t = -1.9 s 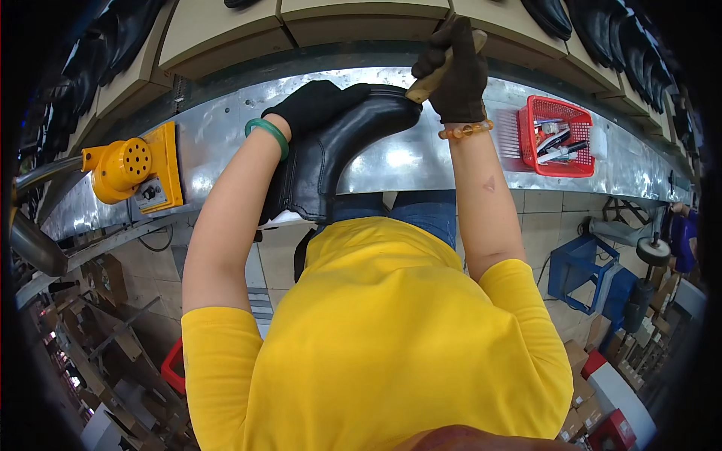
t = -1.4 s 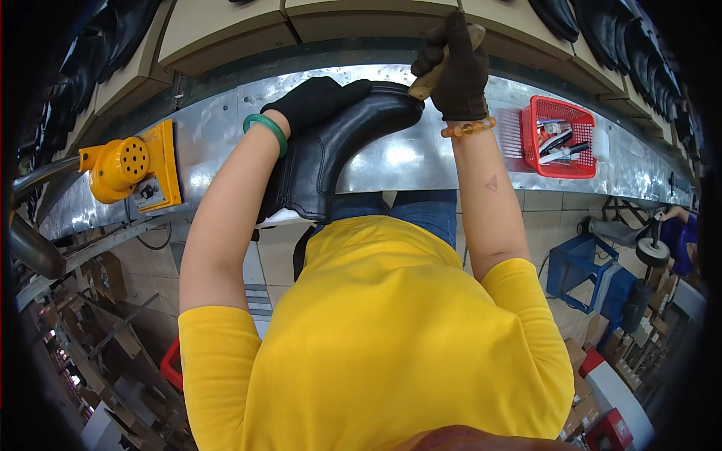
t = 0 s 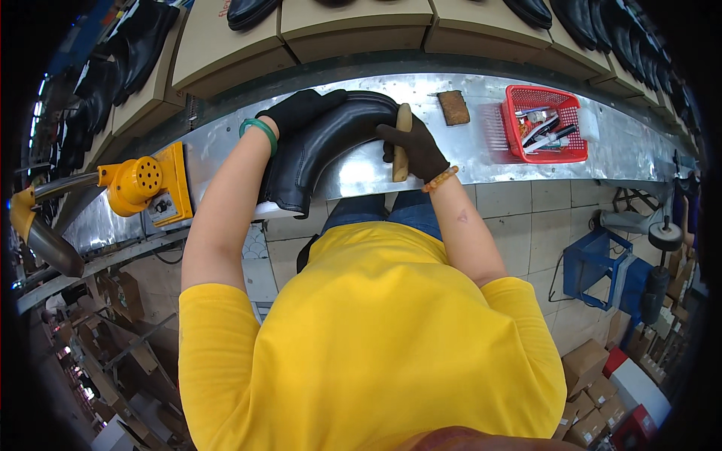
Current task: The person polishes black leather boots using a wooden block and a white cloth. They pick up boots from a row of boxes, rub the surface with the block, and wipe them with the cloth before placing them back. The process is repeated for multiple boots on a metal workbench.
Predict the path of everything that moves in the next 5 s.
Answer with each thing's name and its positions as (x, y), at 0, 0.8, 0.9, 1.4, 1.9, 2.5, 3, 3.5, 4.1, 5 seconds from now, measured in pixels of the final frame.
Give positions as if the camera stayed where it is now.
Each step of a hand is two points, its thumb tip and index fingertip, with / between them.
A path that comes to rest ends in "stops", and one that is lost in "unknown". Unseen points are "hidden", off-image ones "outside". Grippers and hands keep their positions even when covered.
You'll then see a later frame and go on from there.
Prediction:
black leather ankle boot: (319, 138) (235, 175) (227, 195) (230, 185) (309, 143) (313, 142) (307, 147) stops
tapered wooden stick: (402, 142) (270, 153) (295, 155) (369, 145) (383, 145) stops
syringe with black liquid: (549, 139) (549, 139) (549, 139) (555, 134) (559, 131) (541, 102) (357, 104) (365, 113) (404, 155) (404, 155)
small white sponge: (587, 122) (587, 122) (587, 122) (587, 122) (587, 122) (570, 69) (322, 74) (331, 93) stops
left hand: (345, 95)/(327, 109) (234, 185)/(219, 145) (214, 204)/(210, 165) (247, 184)/(196, 154) (327, 160)/(329, 99) (329, 157)/(330, 95) (327, 154)/(333, 98) stops
right hand: (378, 131)/(380, 125) (290, 123)/(291, 93) (313, 124)/(314, 102) (402, 121)/(412, 97) (533, 120)/(546, 116) (526, 104)/(540, 82) (369, 123)/(359, 91) (399, 129)/(381, 117) (419, 188)/(421, 177) (417, 182)/(421, 173)

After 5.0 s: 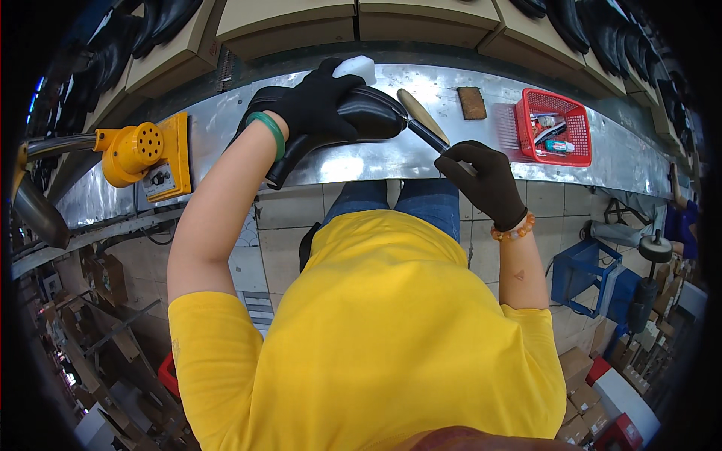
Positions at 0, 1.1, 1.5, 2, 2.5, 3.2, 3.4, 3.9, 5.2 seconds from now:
black leather ankle boot: (325, 124) (325, 124) (320, 132) (316, 134) (315, 139) (339, 101) (326, 90) (312, 120) outside
syringe with black liquid: (431, 139) (425, 93) (430, 98) (413, 93) (576, 130) (550, 132) stops
small white sponge: (355, 70) (357, 71) (355, 79) (356, 81) (586, 101) (578, 125) stops
left hand: (349, 134)/(358, 82) (350, 136)/(359, 83) (350, 146)/(358, 91) (351, 151)/(359, 95) (353, 157)/(355, 107) (335, 65)/(315, 48) (281, 73)/(287, 53) (228, 145)/(245, 128) (357, 28)/outside
right hand: (441, 167)/(444, 159) (434, 135)/(419, 109) (452, 122)/(438, 92) (436, 111)/(423, 83) (564, 137)/(583, 129) (394, 137)/(402, 108) (389, 115)/(366, 109) (409, 99)/(402, 78) (424, 137)/(441, 113)

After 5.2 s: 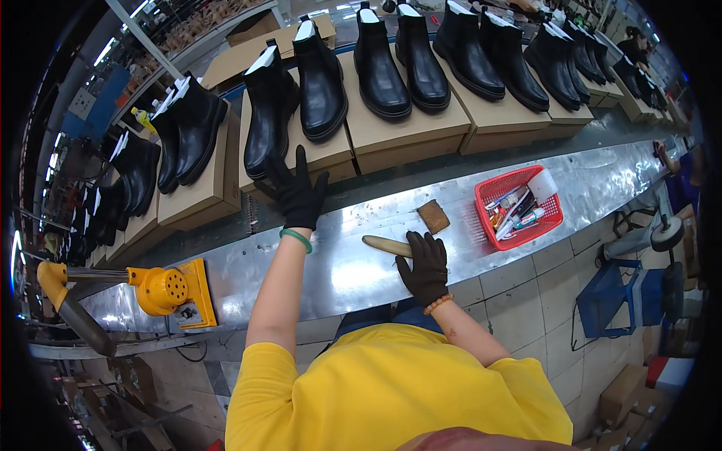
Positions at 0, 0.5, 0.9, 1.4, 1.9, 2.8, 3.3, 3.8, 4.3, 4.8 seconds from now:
brown rectangular block: (433, 216) (432, 216) (376, 130) (332, 56) (335, 57) (340, 56) (343, 55) (344, 52) (345, 52) (350, 54)
left hand: (324, 173)/(297, 146) (313, 155)/(297, 131) (336, 118)/(305, 89) (342, 116)/(311, 92) (345, 116)/(313, 90) (349, 116)/(318, 89) (351, 116)/(318, 90) stops
right hand: (402, 258)/(410, 234) (426, 234)/(436, 203) (381, 125)/(392, 110) (329, 54)/(339, 44) (329, 52)/(341, 47) (336, 54)/(345, 48) (338, 51)/(349, 47) (339, 50)/(350, 47) (340, 50)/(351, 47) (344, 55)/(346, 48)

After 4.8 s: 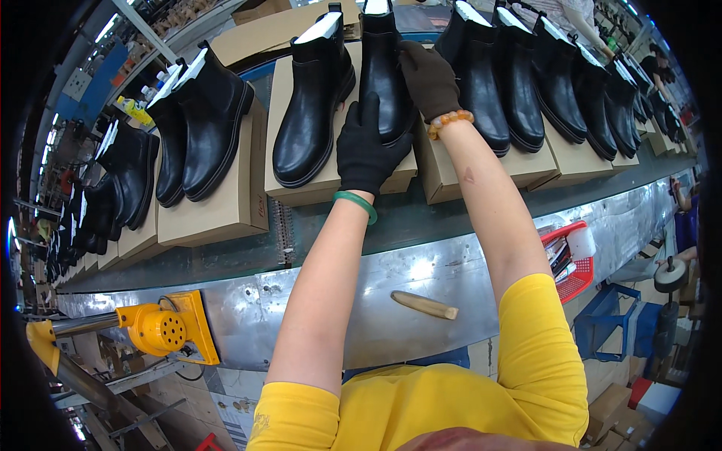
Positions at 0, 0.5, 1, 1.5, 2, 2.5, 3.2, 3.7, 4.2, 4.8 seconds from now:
brown rectangular block: (411, 54) (406, 51) (452, 153) (472, 282) hidden hidden hidden hidden hidden hidden
left hand: (410, 136)/(370, 91) (408, 136)/(371, 95) (406, 138)/(368, 93) (384, 209)/(362, 166) (332, 301)/(311, 280) outside outside outside (297, 358)/(284, 344) (311, 296)/(284, 272)
right hand: (402, 54)/(403, 44) (394, 48)/(399, 43) (453, 138)/(452, 131) (457, 289)/(475, 266) (458, 281)/(470, 265) (458, 279)/(468, 264) unknown

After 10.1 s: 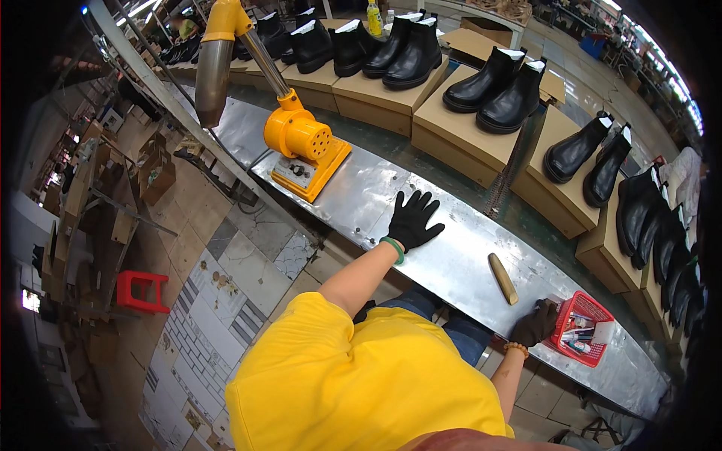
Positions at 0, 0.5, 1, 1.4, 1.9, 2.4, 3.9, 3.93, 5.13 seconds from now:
left hand: (441, 227)/(435, 202) (439, 226)/(434, 201) (435, 225)/(430, 200) (435, 225)/(430, 201) (433, 224)/(429, 201) (431, 222)/(428, 199) stops
right hand: (540, 311)/(543, 303) (541, 307)/(546, 301) (500, 296)/(511, 281) (504, 296)/(514, 284) (510, 299)/(521, 286) (505, 295)/(517, 287) (504, 293)/(515, 291) (504, 293)/(515, 291) (496, 296)/(506, 304)

